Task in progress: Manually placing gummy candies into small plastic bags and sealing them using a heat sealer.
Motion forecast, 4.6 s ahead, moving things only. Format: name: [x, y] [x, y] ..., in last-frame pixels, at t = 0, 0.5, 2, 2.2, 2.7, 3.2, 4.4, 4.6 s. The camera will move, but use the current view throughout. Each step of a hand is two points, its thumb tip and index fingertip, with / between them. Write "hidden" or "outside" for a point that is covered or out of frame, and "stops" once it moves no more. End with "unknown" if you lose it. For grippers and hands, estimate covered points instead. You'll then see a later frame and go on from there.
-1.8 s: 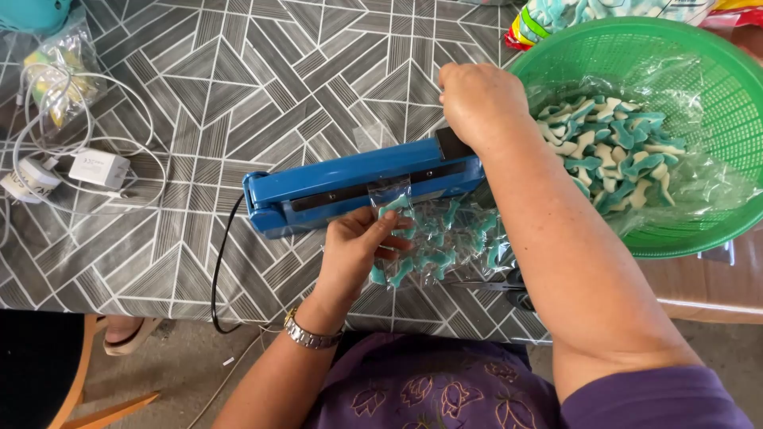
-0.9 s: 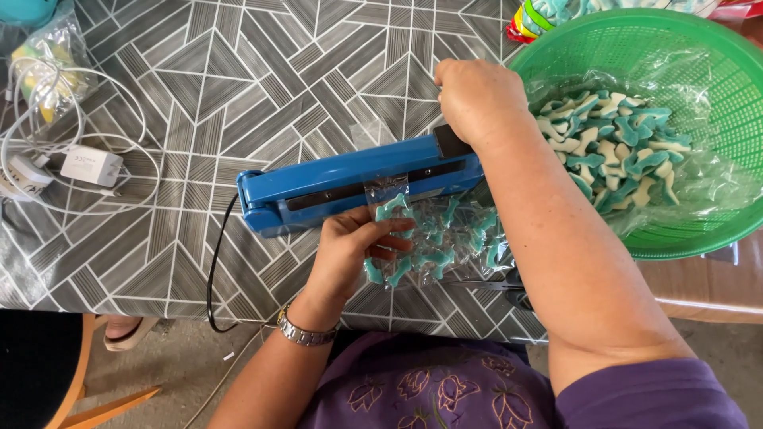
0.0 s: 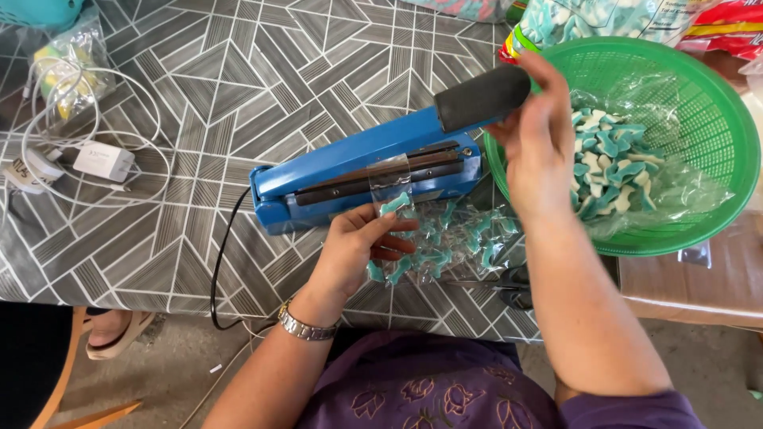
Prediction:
left hand: [393, 213]/[401, 220] [394, 214]/[399, 222] [382, 200]/[388, 205] [382, 188]/[385, 189] [370, 181]/[372, 181] [396, 216]/[393, 188] [404, 214]/[380, 170] [398, 217]/[376, 171]
right hand: [543, 100]/[522, 60] [368, 241]/[395, 164] [407, 188]/[405, 161] [405, 190]/[397, 162] [412, 188]/[397, 164] [408, 195]/[395, 169] [433, 223]/[431, 212] [444, 234]/[439, 223]

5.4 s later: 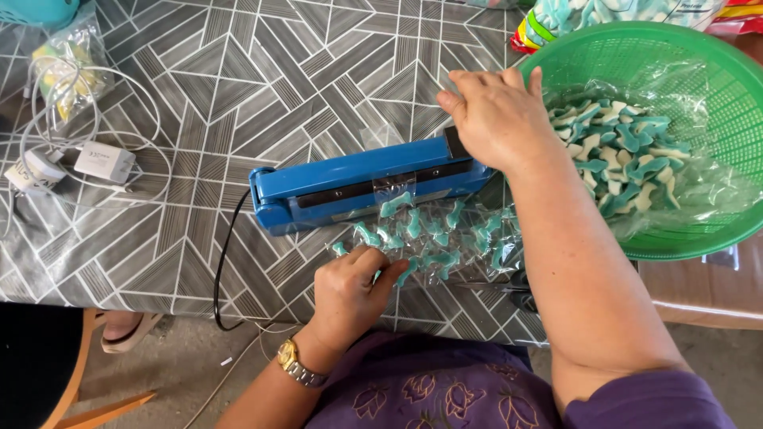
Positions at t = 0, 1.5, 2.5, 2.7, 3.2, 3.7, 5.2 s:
blue heat sealer with black-handled lever: [381, 164] [389, 152] [390, 142] stops
small clear plastic bag: [380, 139] [380, 139] [390, 166] [392, 172] [400, 170] [391, 172] [393, 133]
left hand: [403, 260]/[379, 277] [386, 269]/[382, 256] [387, 216]/[395, 213] [372, 228]/[376, 215] [378, 235]/[375, 174] [384, 235]/[386, 192] [387, 266]/[382, 260]
right hand: [441, 94]/[451, 70] [463, 70]/[469, 80] [425, 192]/[406, 154] [436, 186]/[422, 153] [444, 195]/[434, 183] [418, 158]/[437, 145] [412, 161]/[418, 160]

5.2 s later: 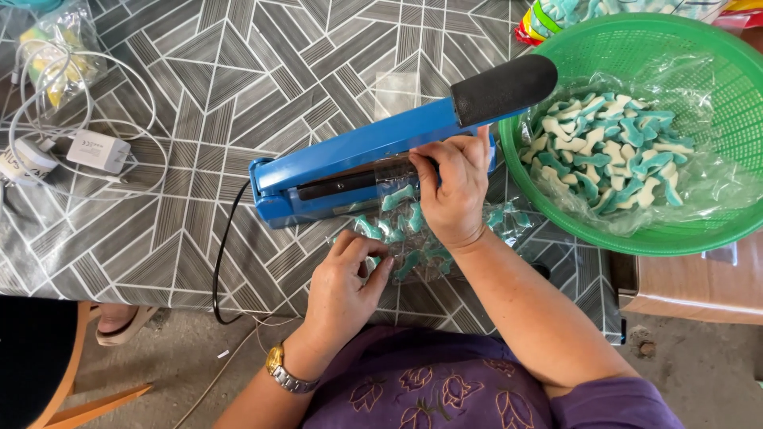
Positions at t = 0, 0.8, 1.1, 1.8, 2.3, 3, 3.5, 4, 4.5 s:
small clear packet with a blue gummy: [397, 194] [404, 223] [419, 219] [429, 288] [414, 288] stops
small clear plastic bag: [396, 125] [403, 178] [400, 181] [372, 201] [403, 217] [418, 228] [422, 226] [420, 239] [422, 236]
blue and white gummy candy: hidden hidden hidden hidden hidden [608, 173] [459, 192] [423, 233] [417, 218]
left hand: [389, 260]/[384, 254] [399, 239]/[385, 207] [416, 237]/[411, 232] [386, 205]/[391, 199] [423, 224]/[425, 218] [440, 232]/[436, 231] [446, 241]/[437, 226] [436, 242]/[431, 221] [438, 236]/[433, 216]
right hand: [415, 153]/[422, 153] [419, 226]/[445, 185] [429, 226]/[423, 219] [425, 258]/[422, 256] [641, 156]/[641, 136] [599, 172]/[622, 133] [435, 210]/[461, 186] [424, 246]/[418, 221] [423, 245]/[432, 220]

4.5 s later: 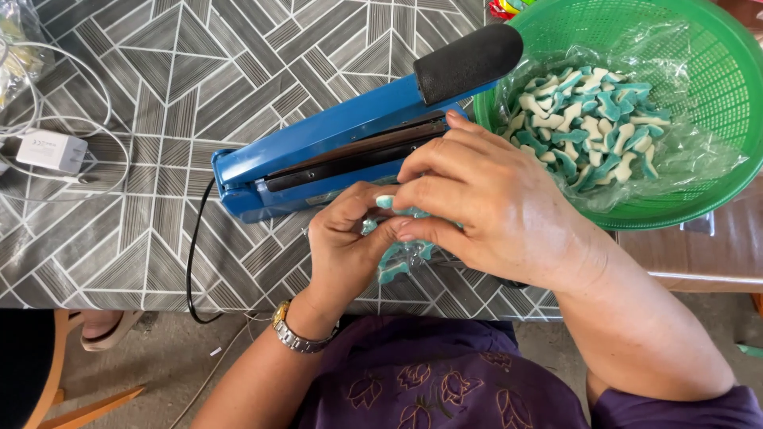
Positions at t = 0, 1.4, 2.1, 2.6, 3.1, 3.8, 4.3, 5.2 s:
small clear plastic bag: [393, 222] [438, 235] [436, 234] [431, 244] [412, 233] [409, 233] [414, 218] [398, 197]
blue and white gummy candy: [385, 203] [438, 250] [419, 239] [422, 249] hidden hidden [414, 250] [396, 211]
left hand: [412, 221]/[406, 200] [432, 296]/[416, 252] [410, 251]/[402, 221] [425, 251]/[429, 243] [421, 247]/[418, 237] [421, 260]/[414, 218] [406, 261]/[405, 244] [394, 238]/[378, 223]
right hand: [392, 230]/[401, 204] [418, 223]/[441, 220] [468, 234]/[475, 239] [441, 242]/[458, 249] [408, 239]/[422, 239] [410, 228]/[456, 238] [420, 224]/[413, 167] [412, 227]/[430, 201]

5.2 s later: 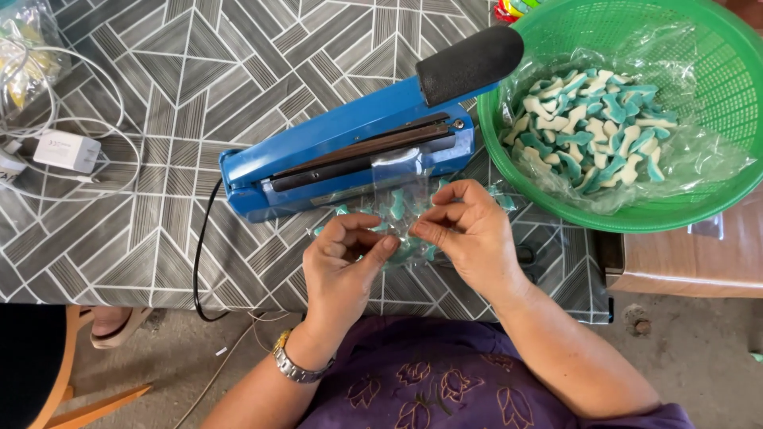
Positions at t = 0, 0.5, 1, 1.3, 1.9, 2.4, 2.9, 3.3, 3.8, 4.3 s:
blue heat sealer with black-handled lever: [365, 118] [365, 118] [365, 118] [365, 118] [365, 125] [362, 140] stops
small clear plastic bag: [401, 197] [391, 177] [370, 175] [368, 169] [374, 166] stops
blue and white gummy candy: [398, 211] [397, 204] [368, 179] [370, 175] [374, 167] stops
left hand: [396, 238]/[380, 222] [408, 220]/[405, 215] [380, 186]/[382, 194] [378, 183]/[381, 194] [374, 181]/[386, 195] [380, 183]/[389, 191] [395, 207]/[392, 192] [380, 225]/[392, 194] [382, 193]/[391, 190] [383, 189]/[393, 186]
right hand: [414, 226]/[432, 201] [411, 178]/[428, 159] [365, 226]/[354, 148] [364, 221]/[357, 143] [384, 44]/[413, 5] [399, 68]/[414, 32] [405, 70]/[407, 59] [406, 75]/[412, 71] [405, 75]/[410, 77] [408, 73]/[414, 94]

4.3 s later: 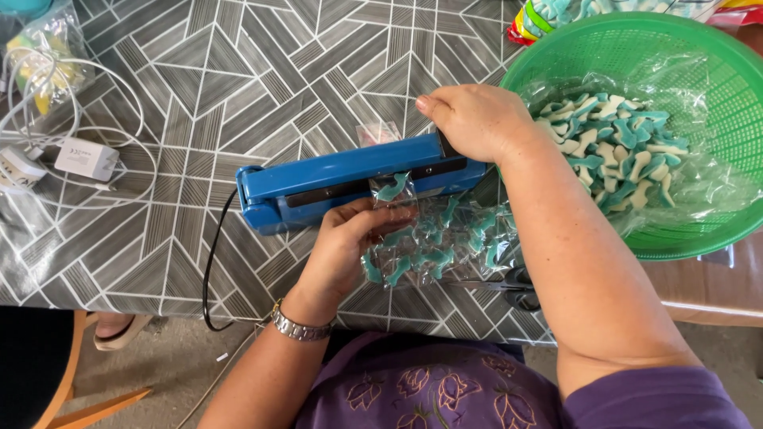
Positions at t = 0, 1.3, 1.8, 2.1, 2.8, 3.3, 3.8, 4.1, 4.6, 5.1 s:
blue heat sealer with black-handled lever: [372, 162] [375, 155] [380, 143] stops
left hand: [397, 210]/[406, 207] [399, 218]/[407, 210] [398, 208]/[404, 209] [400, 210]/[404, 210] [394, 212]/[398, 212] [399, 212]/[400, 197] [394, 208]/[400, 199] [392, 201]/[401, 200] stops
right hand: [424, 98]/[428, 117] [446, 65]/[471, 96] [435, 193]/[452, 150] [384, 247]/[395, 164] [389, 238]/[402, 160] [418, 161]/[420, 132] [410, 156]/[411, 147] [404, 160]/[415, 155] [406, 159]/[419, 158] [408, 156]/[420, 141]

